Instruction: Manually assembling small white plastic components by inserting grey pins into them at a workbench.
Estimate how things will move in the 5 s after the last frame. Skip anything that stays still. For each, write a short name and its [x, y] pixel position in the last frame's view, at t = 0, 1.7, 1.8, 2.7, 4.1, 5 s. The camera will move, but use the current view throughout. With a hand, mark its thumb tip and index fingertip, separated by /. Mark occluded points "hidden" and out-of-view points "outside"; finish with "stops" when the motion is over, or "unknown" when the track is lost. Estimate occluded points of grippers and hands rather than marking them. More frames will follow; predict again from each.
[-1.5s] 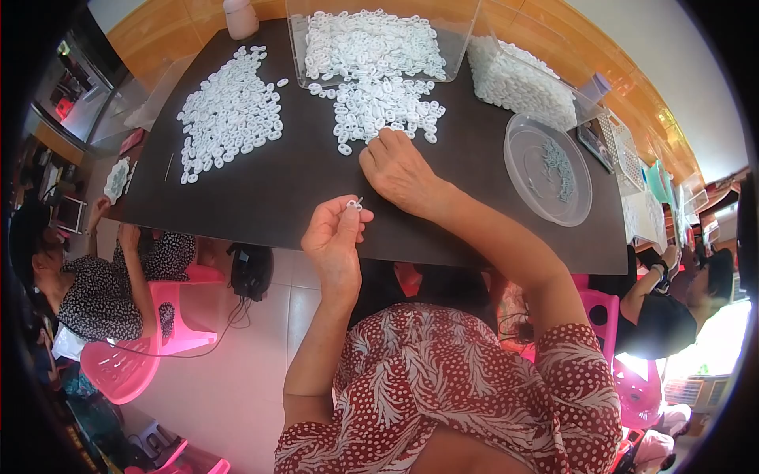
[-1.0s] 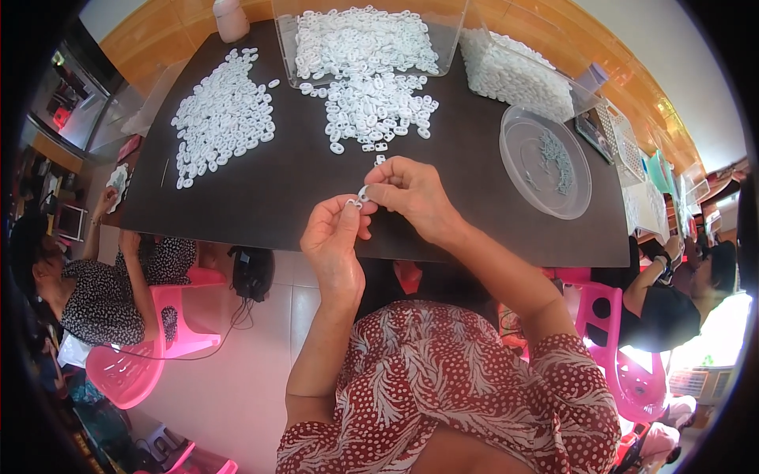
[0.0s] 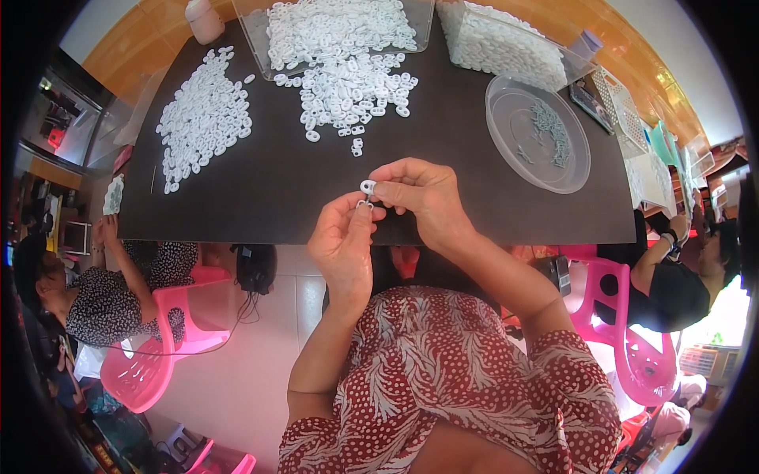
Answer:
white two-hole plastic piece: [364, 205] [362, 207] [362, 207] [363, 217] [357, 227] hidden
white oval plastic cap: [369, 186] [362, 198] [362, 198] [362, 208] [357, 224] hidden
left hand: [364, 203]/[365, 193] [353, 205]/[354, 189] [353, 205]/[354, 190] [346, 214]/[352, 196] [347, 231]/[347, 214] [355, 150]/[354, 136]
right hand: [380, 185]/[376, 180] [372, 210]/[371, 193] [372, 210]/[371, 193] [368, 220]/[371, 201] [355, 236]/[364, 216] [509, 34]/[509, 28]

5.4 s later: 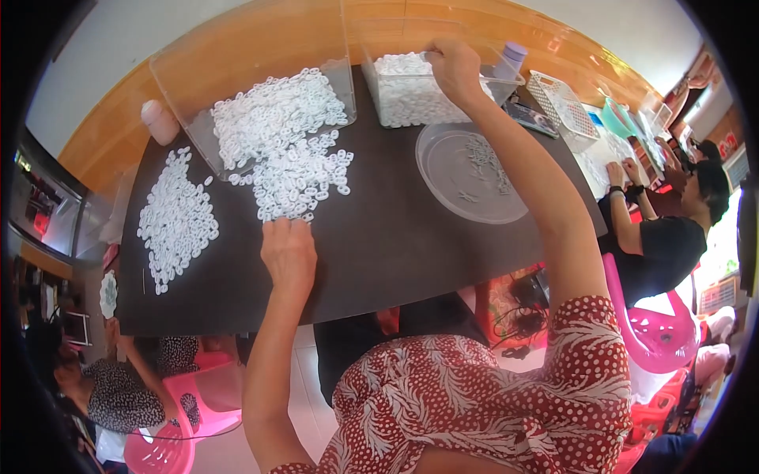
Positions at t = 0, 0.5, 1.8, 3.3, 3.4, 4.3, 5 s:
small grey pin: hidden hidden hidden hidden hidden [415, 229] [346, 284]
left hand: [306, 229]/[302, 235] [315, 239]/[317, 240] [332, 278]/[331, 266] unknown
right hand: [430, 52]/[428, 49] [372, 206]/[370, 202] [406, 205]/[401, 197] [490, 191]/[489, 188] [489, 195]/[487, 191] [426, 232]/[425, 223] [351, 281]/[348, 275]

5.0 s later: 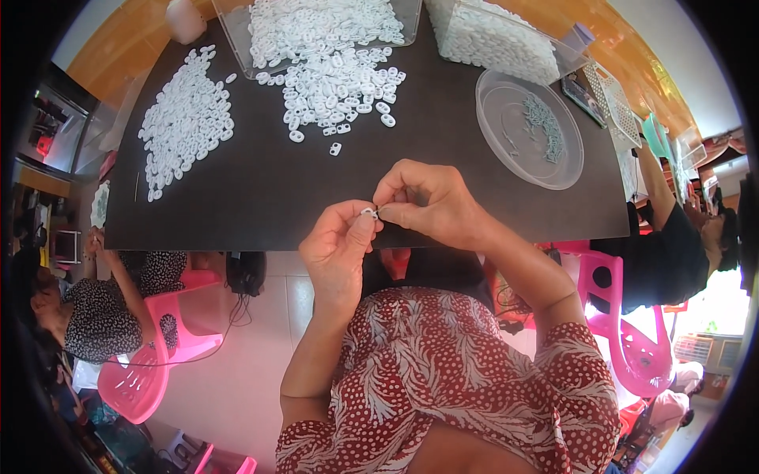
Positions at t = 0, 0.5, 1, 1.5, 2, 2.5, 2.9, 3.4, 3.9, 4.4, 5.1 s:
white two-hole plastic piece: [368, 212] [364, 216] [363, 218] [360, 219] [361, 221] [351, 218] [348, 216] [344, 206] [341, 206] [351, 207] [354, 214]
small grey pin: [377, 212] [372, 214] [373, 214] [371, 216] [369, 220] [363, 214] [358, 208] [352, 202] [348, 201] [357, 202] [360, 208]
white oval plastic cap: [388, 120] [388, 120] [388, 120] [388, 120] [388, 120] [388, 120] [388, 120] [390, 119] [380, 152] [372, 193] [369, 195]
left hand: [368, 213]/[371, 208] [366, 217]/[367, 212] [364, 219]/[365, 214] [360, 220]/[362, 217] [360, 222]/[360, 219] [349, 219]/[353, 213] [346, 216]/[349, 211] [339, 206]/[341, 200] [335, 206]/[339, 200] [346, 208]/[349, 196] [353, 215]/[350, 201]
right hand: [385, 210]/[382, 202] [379, 216]/[377, 207] [378, 217]/[374, 205] [375, 215]/[375, 207] [370, 218]/[372, 211] [365, 215]/[365, 212] [359, 210]/[362, 211] [400, 117]/[405, 116] [384, 155]/[383, 147] [370, 175]/[365, 189] [376, 193]/[368, 190]

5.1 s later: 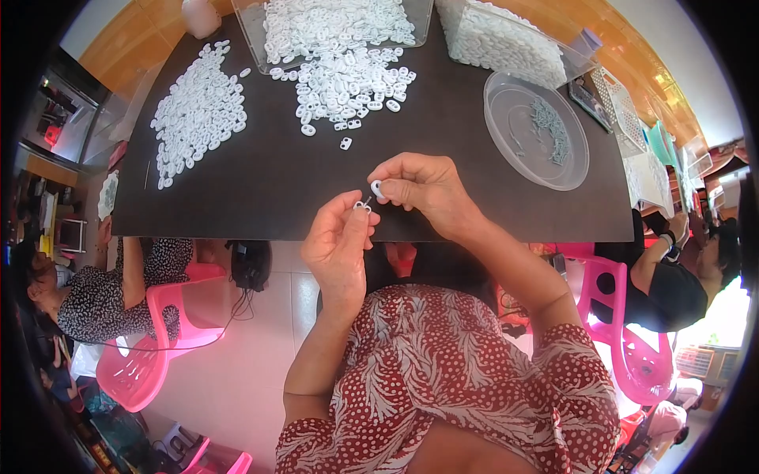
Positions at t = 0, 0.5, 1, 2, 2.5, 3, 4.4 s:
white two-hole plastic piece: [362, 206] [362, 209] [363, 210] [362, 209] [364, 211] [366, 212] [360, 227]
white oval plastic cap: [377, 188] [370, 193] [365, 198] [363, 204] [362, 205] [366, 206] [358, 223]
left hand: [360, 207]/[358, 194] [363, 212]/[354, 192] [363, 213]/[355, 193] [357, 208]/[353, 191] [353, 205]/[355, 195] [353, 209]/[357, 197] [347, 229]/[350, 218]
right hand: [383, 186]/[376, 184] [378, 188]/[368, 186] [374, 194]/[368, 191] [374, 214]/[366, 199] [370, 217]/[364, 192] [373, 217]/[372, 197] [361, 231]/[365, 213]

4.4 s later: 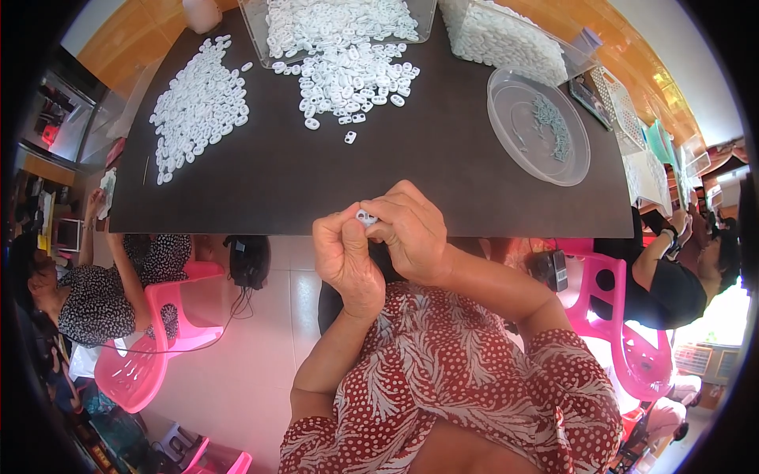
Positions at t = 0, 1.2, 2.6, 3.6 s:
white two-hole plastic piece: [350, 137] [350, 137] hidden [387, 176]
left hand: [353, 223]/[356, 212] [346, 233]/[353, 223] [346, 163]/[344, 159] [377, 174]/[381, 169]
right hand: [367, 225]/[372, 206] [357, 232]/[365, 217] [526, 142]/[526, 139] [515, 127]/[517, 126]

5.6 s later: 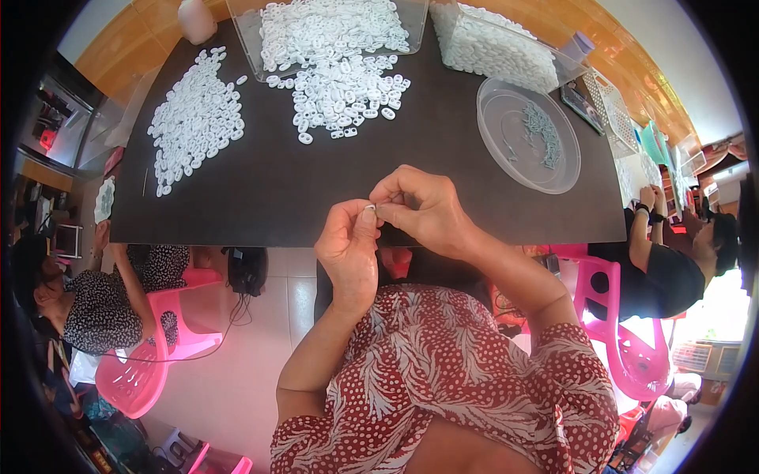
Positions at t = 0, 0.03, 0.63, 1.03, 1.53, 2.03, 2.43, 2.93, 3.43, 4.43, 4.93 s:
white two-hole plastic piece: [370, 207] [370, 207] [365, 206] [356, 193] [361, 193] [359, 197] [363, 201] [368, 206] [367, 207] [388, 215] [397, 218]
small grey pin: [378, 205] [378, 205] [371, 202] [364, 191] [368, 189] [367, 195] [371, 197] [374, 203] [372, 204] hidden hidden
white oval plastic cap: [388, 114] [388, 114] [388, 114] [388, 114] [387, 117] [389, 149] [379, 189] [379, 194] [376, 197] [387, 208] [395, 209]
left hand: [369, 206]/[373, 207] [369, 207]/[372, 208] [366, 206]/[370, 204] [355, 193]/[357, 189] [358, 194]/[361, 188] [356, 199]/[358, 191] [361, 202]/[360, 190] [368, 208]/[365, 196] [367, 210]/[365, 199] [375, 211]/[379, 195] [387, 212]/[389, 196]
right hand: [382, 209]/[381, 200] [381, 209]/[380, 201] [377, 201]/[379, 200] [377, 183]/[376, 187] [394, 118]/[400, 119] [396, 153]/[403, 152] [388, 189]/[383, 179] [388, 195]/[384, 187] [385, 199]/[382, 191] [395, 220]/[395, 200] [402, 224]/[402, 199]

